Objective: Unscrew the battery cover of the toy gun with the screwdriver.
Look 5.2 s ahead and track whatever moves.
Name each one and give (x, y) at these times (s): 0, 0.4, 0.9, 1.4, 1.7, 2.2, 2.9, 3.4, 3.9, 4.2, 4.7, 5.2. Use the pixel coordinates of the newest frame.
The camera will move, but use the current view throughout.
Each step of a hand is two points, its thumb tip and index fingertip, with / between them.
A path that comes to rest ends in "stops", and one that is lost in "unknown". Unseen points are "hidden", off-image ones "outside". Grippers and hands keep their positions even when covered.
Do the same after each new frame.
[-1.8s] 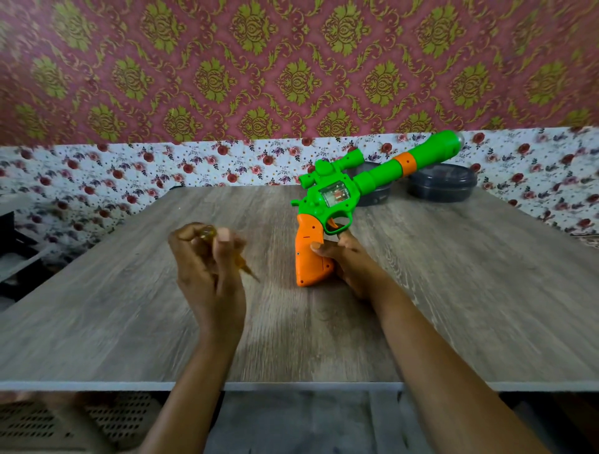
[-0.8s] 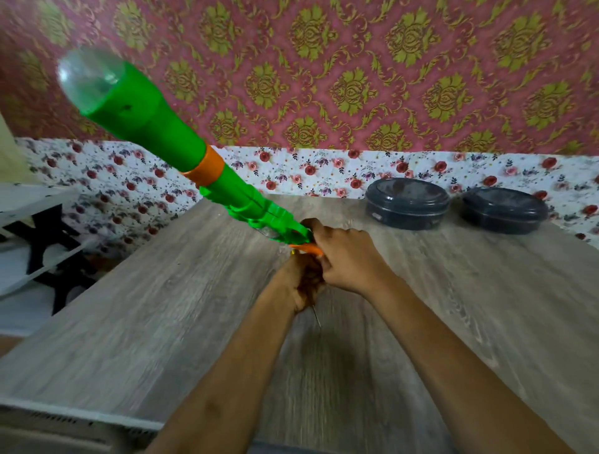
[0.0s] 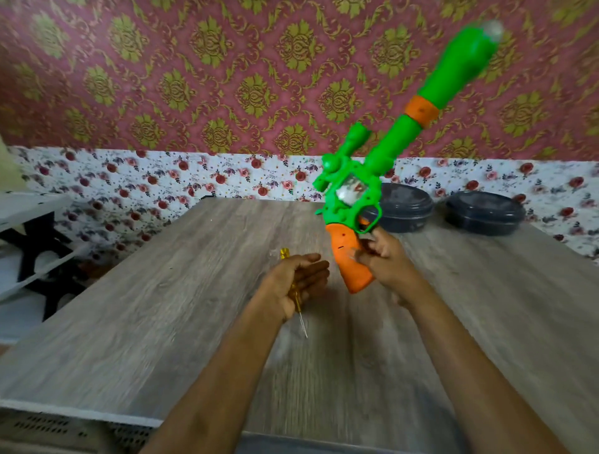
green and orange toy gun: (363, 180) (404, 207) (391, 210) (390, 211) (391, 212) (392, 212) (386, 210) stops
yellow-handled screwdriver: (295, 292) (297, 262) (329, 241) (333, 244) (335, 245) (337, 245) (334, 255) (337, 248) (330, 249) (338, 247) stops
orange battery cover: (353, 268) (360, 271) (350, 278) stops
left hand: (311, 263)/(323, 258) (295, 226)/(308, 217) (327, 228)/(312, 198) (332, 232)/(325, 206) (333, 232)/(326, 208) (336, 235)/(331, 210) (343, 236)/(318, 231) (332, 232)/(340, 199) (330, 231)/(329, 211) (337, 232)/(329, 200) (332, 232)/(335, 202) (349, 240)/(333, 228)
right hand: (349, 254)/(345, 227) (363, 253)/(363, 239) (353, 259)/(352, 238) stops

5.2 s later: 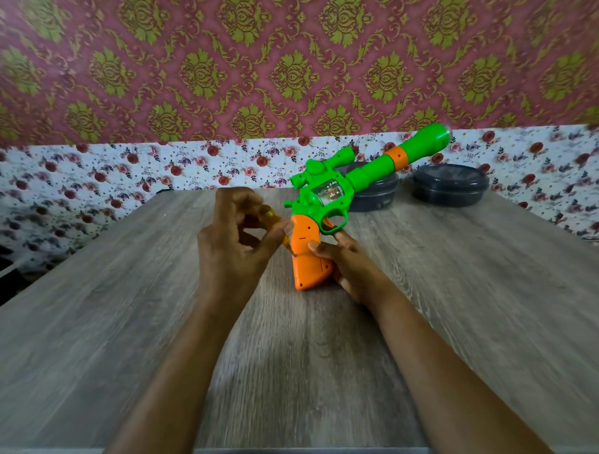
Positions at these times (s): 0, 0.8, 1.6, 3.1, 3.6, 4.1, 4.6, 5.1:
green and orange toy gun: (343, 185) (343, 186) (343, 186) (218, 179) (225, 182) (340, 171) (330, 185) (335, 187)
yellow-handled screwdriver: (279, 230) (273, 229) (266, 227) (265, 292) (266, 296) (260, 294) (259, 233) (261, 229)
orange battery cover: (308, 266) (309, 266) (308, 265) hidden hidden (315, 247) (303, 264) (305, 262)
left hand: (291, 218)/(267, 204) (281, 214)/(269, 186) (278, 212)/(252, 207) (278, 255)/(294, 250) (281, 256)/(296, 251) (273, 253)/(292, 249) (267, 205)/(261, 211) (263, 209)/(251, 198)
right hand: (307, 244)/(309, 221) (307, 243)/(306, 220) (308, 244)/(307, 222) (275, 245)/(266, 204) (277, 241)/(271, 210) (313, 227)/(310, 214) (294, 245)/(295, 229) (303, 242)/(300, 225)

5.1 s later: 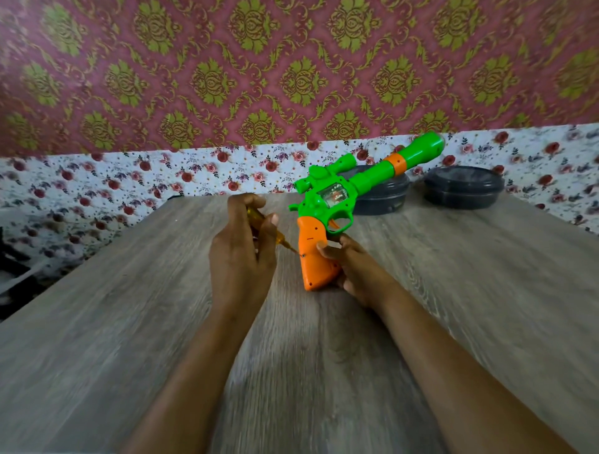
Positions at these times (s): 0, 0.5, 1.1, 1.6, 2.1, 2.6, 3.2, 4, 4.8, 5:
yellow-handled screwdriver: (272, 231) (280, 233) (283, 234) (291, 230) (285, 232) (287, 231) (286, 227) (284, 224) (288, 227) (285, 233)
left hand: (275, 211)/(263, 200) (282, 215)/(271, 206) (291, 220)/(281, 208) (289, 216)/(291, 179) (288, 214)/(279, 182) (294, 220)/(273, 209) (263, 217)/(279, 182) (270, 215)/(270, 176) (282, 215)/(279, 198) (295, 218)/(268, 213)

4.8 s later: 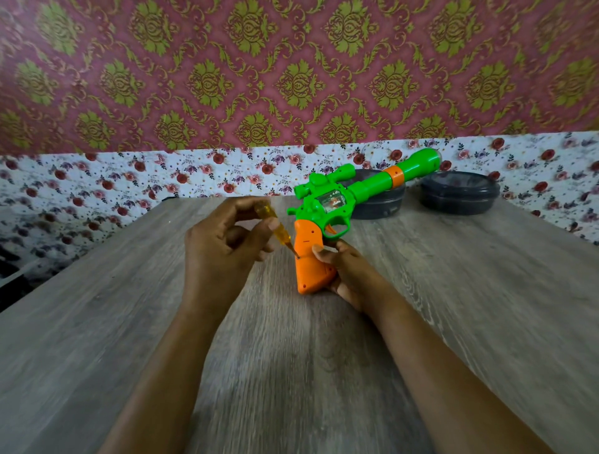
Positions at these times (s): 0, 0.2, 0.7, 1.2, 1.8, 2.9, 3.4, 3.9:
left hand: (274, 218)/(270, 200) (286, 221)/(259, 215) (272, 216)/(270, 193) (262, 219)/(276, 200) (272, 219)/(263, 204) (274, 226)/(286, 204) (275, 218)/(269, 204) (276, 212)/(259, 216)

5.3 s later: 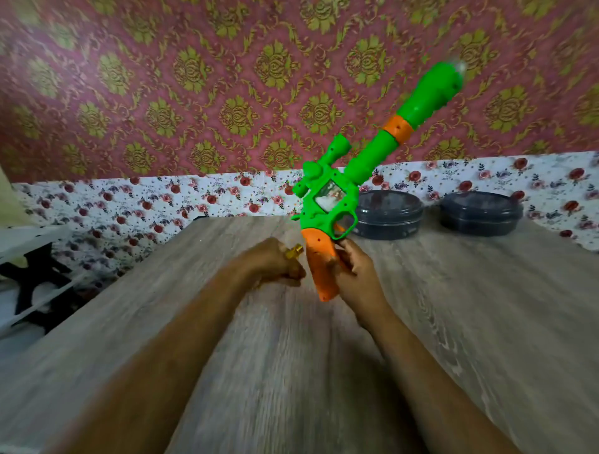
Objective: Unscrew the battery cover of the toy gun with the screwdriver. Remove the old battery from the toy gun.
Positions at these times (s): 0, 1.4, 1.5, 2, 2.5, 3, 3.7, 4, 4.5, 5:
green and orange toy gun: (340, 187) (357, 211) (356, 211) (354, 212) (364, 212) (382, 213) (367, 213) (370, 214) (362, 216) (362, 220)
yellow-handled screwdriver: (288, 255) (242, 225) (239, 230) (229, 254) (230, 273) stops
orange battery cover: (323, 275) (326, 284) (326, 285) (325, 286) (330, 283) (327, 284) (315, 288) (312, 287) (300, 293) (285, 263)
left hand: (301, 274)/(298, 275) (254, 219)/(248, 214) (252, 216)/(256, 214) (228, 261)/(229, 252) (236, 272)/(232, 268) (328, 289)/(327, 270) (327, 295)/(325, 265) (325, 292)/(319, 258) (296, 280)/(300, 270) (278, 267)/(280, 263)
right hand: (322, 254)/(321, 242) (327, 260)/(333, 248) (328, 260)/(336, 249) (327, 264)/(331, 253) (334, 263)/(336, 250) (333, 270)/(332, 255) (325, 275)/(330, 253) (329, 264)/(334, 249) stops

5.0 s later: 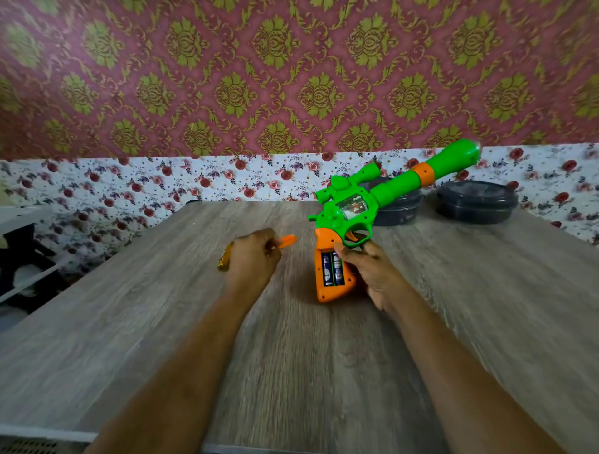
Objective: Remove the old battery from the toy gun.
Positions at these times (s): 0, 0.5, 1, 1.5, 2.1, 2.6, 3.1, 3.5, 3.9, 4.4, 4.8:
green and orange toy gun: (364, 201) (362, 204) (365, 204) (366, 205) (370, 206) (370, 207) (388, 220) (376, 207) stops
yellow-handled screwdriver: (226, 256) (226, 256) (228, 251) (272, 195) (322, 231) (326, 235) (328, 230) (330, 239) (325, 239) (326, 244) (327, 244)
left hand: (277, 248)/(278, 244) (268, 241)/(280, 235) (230, 259)/(219, 247) (252, 173)/(257, 168) (318, 218)/(314, 200) (329, 229)/(322, 212) (330, 233)/(327, 216) (332, 234)/(327, 221) (326, 228)/(320, 215) (339, 244)/(330, 231) (334, 240)/(323, 229)
right hand: (330, 245)/(332, 234) (330, 247)/(333, 236) (331, 246)/(333, 236) (333, 245)/(329, 231) (338, 245)/(335, 230) (336, 244)/(329, 232) (352, 234)/(342, 233) (341, 237)/(339, 233) stops

